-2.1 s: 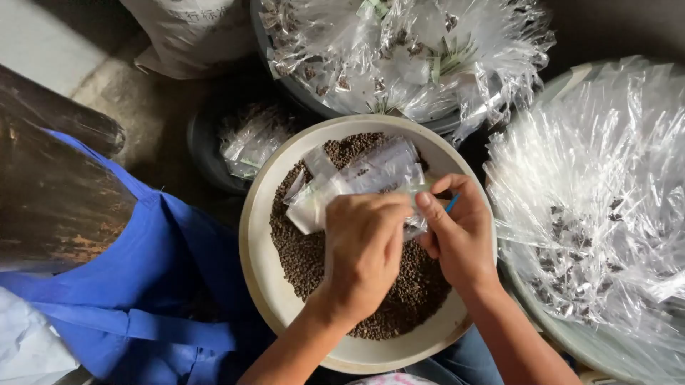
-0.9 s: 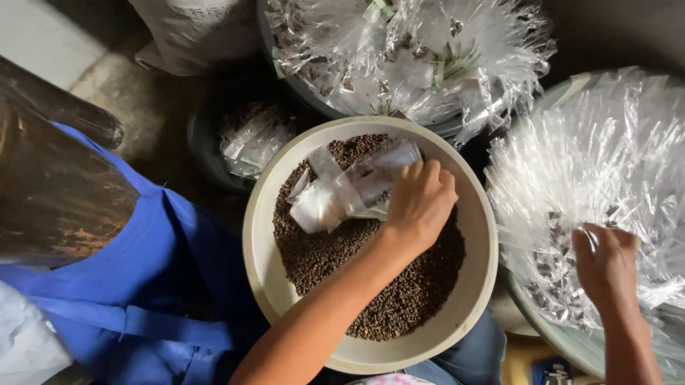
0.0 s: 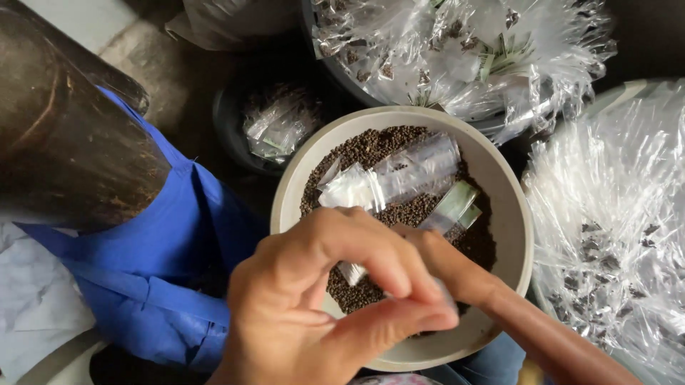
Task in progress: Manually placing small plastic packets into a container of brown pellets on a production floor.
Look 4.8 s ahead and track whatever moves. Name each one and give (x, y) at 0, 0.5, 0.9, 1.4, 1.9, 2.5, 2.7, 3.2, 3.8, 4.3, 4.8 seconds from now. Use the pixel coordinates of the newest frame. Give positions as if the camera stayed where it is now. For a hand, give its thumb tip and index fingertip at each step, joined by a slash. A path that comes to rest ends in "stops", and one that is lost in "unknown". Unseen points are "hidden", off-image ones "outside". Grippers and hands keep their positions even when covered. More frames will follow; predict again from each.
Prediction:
small blue plastic spoon: (460, 236) (435, 251) (492, 260) (462, 292) (437, 318) (432, 324) (455, 291) (505, 220) (584, 252) (645, 275) (551, 262)
narrow clear plastic packet: (443, 295) (434, 292) (438, 291) (450, 247) (408, 263) (410, 267) (459, 223) (466, 235) (406, 195) (617, 261) hidden
left hand: (444, 323)/(396, 290) (442, 310)/(415, 293) (462, 305)/(444, 273) (512, 296)/(487, 205) (409, 191)/(417, 185) (416, 203)/(427, 176) (434, 231)/(462, 214) (455, 258)/(460, 238) (373, 122)/(378, 130) (464, 204)/(460, 216) (455, 197)/(463, 173)
right hand: (394, 267)/(385, 262) (429, 268)/(428, 277) (493, 258)/(479, 270) (446, 265)/(439, 253) (440, 312)/(402, 286) (429, 308)/(403, 296) (497, 208)/(468, 213) (472, 231)/(464, 217) (442, 286)/(442, 294) (655, 256)/(621, 247) (418, 205)/(411, 209)

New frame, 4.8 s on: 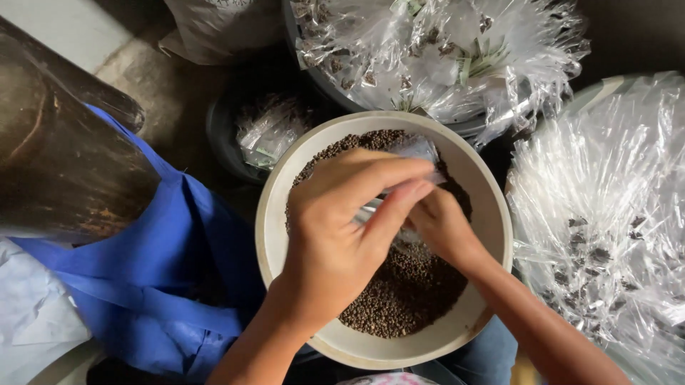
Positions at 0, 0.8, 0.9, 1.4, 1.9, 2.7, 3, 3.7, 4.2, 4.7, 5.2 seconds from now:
small blue plastic spoon: (537, 254) (402, 239) (424, 233) (490, 224) (576, 212) (477, 228) (502, 242) (572, 248) (619, 251) (527, 237) (431, 222)
narrow clear plastic packet: (430, 178) (372, 284) (374, 294) (422, 239) (476, 216) (440, 238) (449, 241) (466, 178) hidden hidden hidden
narrow clear plastic packet: hidden hidden hidden hidden hidden hidden hidden hidden (449, 205) (447, 317) (373, 289)
left hand: (421, 190)/(425, 166) (395, 299)/(348, 278) (398, 297)/(374, 283) (437, 233)/(405, 213) (431, 228)/(438, 237) (439, 211)/(445, 214) (436, 234)/(436, 226) (430, 121)/(442, 118) (458, 186)/(444, 193) (459, 286)/(456, 265) (398, 294)/(375, 280)
right hand: (404, 204)/(399, 207) (400, 234)/(396, 253) (430, 210)/(417, 232) (406, 272)/(389, 254) (538, 196)/(553, 231) (447, 222)/(442, 215) (482, 253)/(463, 243) (521, 283)/(499, 250) (654, 232)/(610, 240) (401, 222)/(393, 220) (438, 200)/(424, 218)

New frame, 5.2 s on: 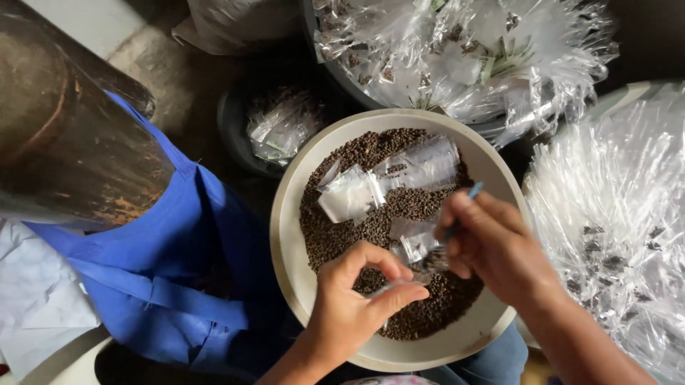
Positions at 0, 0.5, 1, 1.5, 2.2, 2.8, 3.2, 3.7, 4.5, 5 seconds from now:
small blue plastic spoon: (454, 222) (463, 244) (474, 268) (486, 295) (484, 212) (471, 233) (462, 248) (471, 242) (485, 233) (484, 234)
narrow clear plastic packet: (396, 288) (430, 220) (461, 205) (435, 245) (448, 217) (434, 236) (423, 243) (383, 187) hidden hidden
narrow clear plastic packet: hidden hidden hidden hidden hidden hidden hidden hidden (488, 199) (412, 320)
left hand: (421, 294)/(398, 278) (471, 222)/(434, 195) (430, 191)/(427, 192) (435, 241)/(441, 217) (411, 224)/(433, 216) (439, 246)/(452, 227) (426, 233)/(417, 232) (337, 125)/(341, 131) (487, 191)/(487, 191) (425, 320)/(350, 296)
right hand: (463, 200)/(447, 218) (431, 253)/(425, 225) (531, 241)/(531, 237) (447, 289)/(440, 289) (456, 208)/(461, 210) (445, 234)/(444, 207) (434, 251)/(429, 263) (417, 264)/(413, 279) (498, 224)/(484, 189) (392, 257)/(387, 255)

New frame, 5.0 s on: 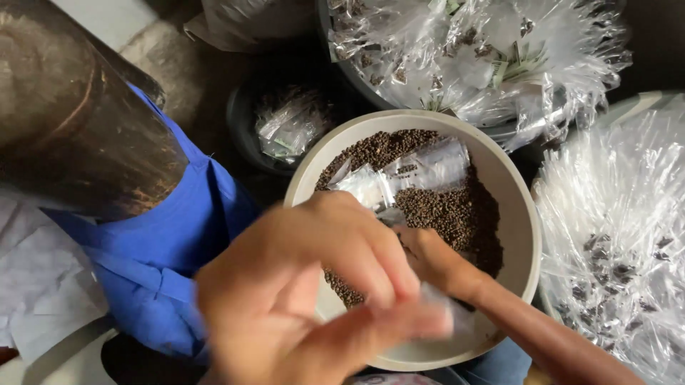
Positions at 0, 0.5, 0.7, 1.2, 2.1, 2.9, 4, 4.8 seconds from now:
small blue plastic spoon: (492, 235) (492, 236) (531, 224) (633, 192) (472, 237) hidden (567, 240) (418, 230)
narrow clear plastic packet: (437, 317) (444, 274) (458, 222) (511, 212) (440, 225) (406, 195) hidden hidden
narrow clear plastic packet: hidden hidden hidden hidden hidden (428, 239) (411, 223) (460, 269)
left hand: (448, 317)/(376, 291) (461, 283)/(442, 254) (463, 228)/(453, 214) (457, 236)/(465, 252) (441, 206)/(447, 194) (378, 127)/(377, 130) (447, 236)/(446, 258) (467, 293)/(403, 246)
right hand: (397, 256)/(392, 254) (499, 232)/(478, 240) (510, 219)/(487, 197) (593, 177)/(588, 187) (443, 245)/(432, 232) (448, 268)/(445, 271) (586, 234)/(564, 234) (412, 247)/(402, 245)

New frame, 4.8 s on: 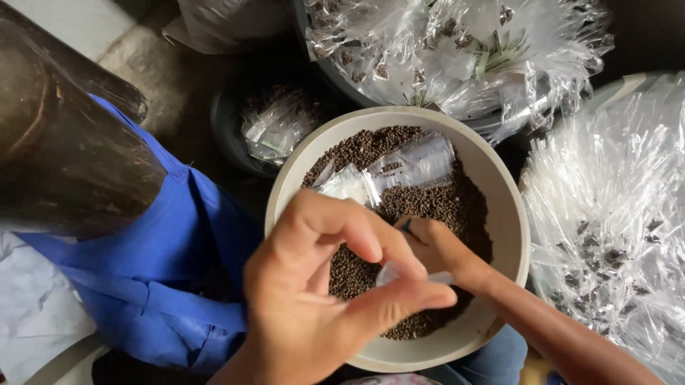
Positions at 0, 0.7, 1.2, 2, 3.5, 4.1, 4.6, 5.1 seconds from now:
small blue plastic spoon: (407, 227) (491, 219) (612, 207) (463, 324) hidden hidden hidden outside
narrow clear plastic packet: (412, 278) (429, 215) (487, 203) (436, 269) (612, 223) hidden hidden hidden
pile of filled clear packets: (618, 214) (618, 214) (618, 214) (618, 214) (618, 214) (667, 207) (626, 194) (643, 185)
left hand: (437, 296)/(366, 253) (453, 222)/(428, 194) (430, 211)/(424, 215) (426, 221)/(432, 204) (413, 152)/(404, 119) (400, 159)/(396, 141) (396, 163)/(393, 140) (420, 193)/(431, 178)
right hand: (401, 245)/(391, 243) (408, 266)/(401, 257) (563, 202)/(562, 209) (456, 315)/(424, 318) (594, 233)/(592, 229) (583, 216)/(630, 201) (554, 217)/(587, 205) (651, 165)/(682, 147)

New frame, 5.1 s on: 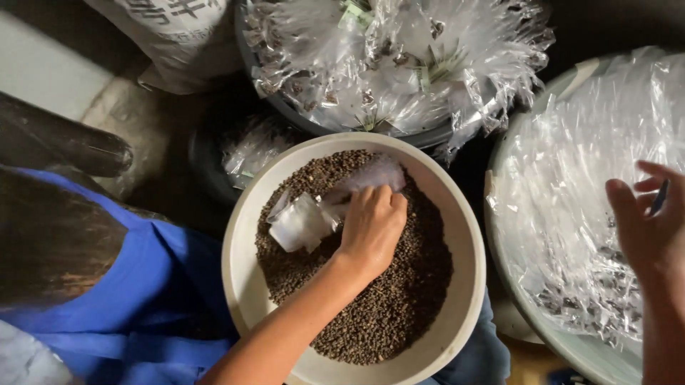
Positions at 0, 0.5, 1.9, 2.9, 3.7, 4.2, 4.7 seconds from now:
small blue plastic spoon: (658, 200) (385, 252) (413, 268) hidden (436, 268) hidden hidden
narrow clear plastic packet: hidden (366, 225) (352, 332) (355, 280) (391, 280) (326, 257) (627, 278)
stack of empty clear plastic bags: (337, 203) (375, 216) stops
left hand: (384, 222)/(393, 206) (350, 220)/(353, 213) (380, 339)/(354, 323) (329, 223)/(333, 220) (377, 296)/(368, 285) (277, 212)/(276, 208) (360, 284)/(361, 286)
right hand: (617, 183)/(647, 163) (388, 241)/(377, 204) (414, 241)/(405, 266) (415, 346)/(384, 344) (416, 284)/(406, 284) (396, 326)/(388, 317) (602, 284)/(640, 258)

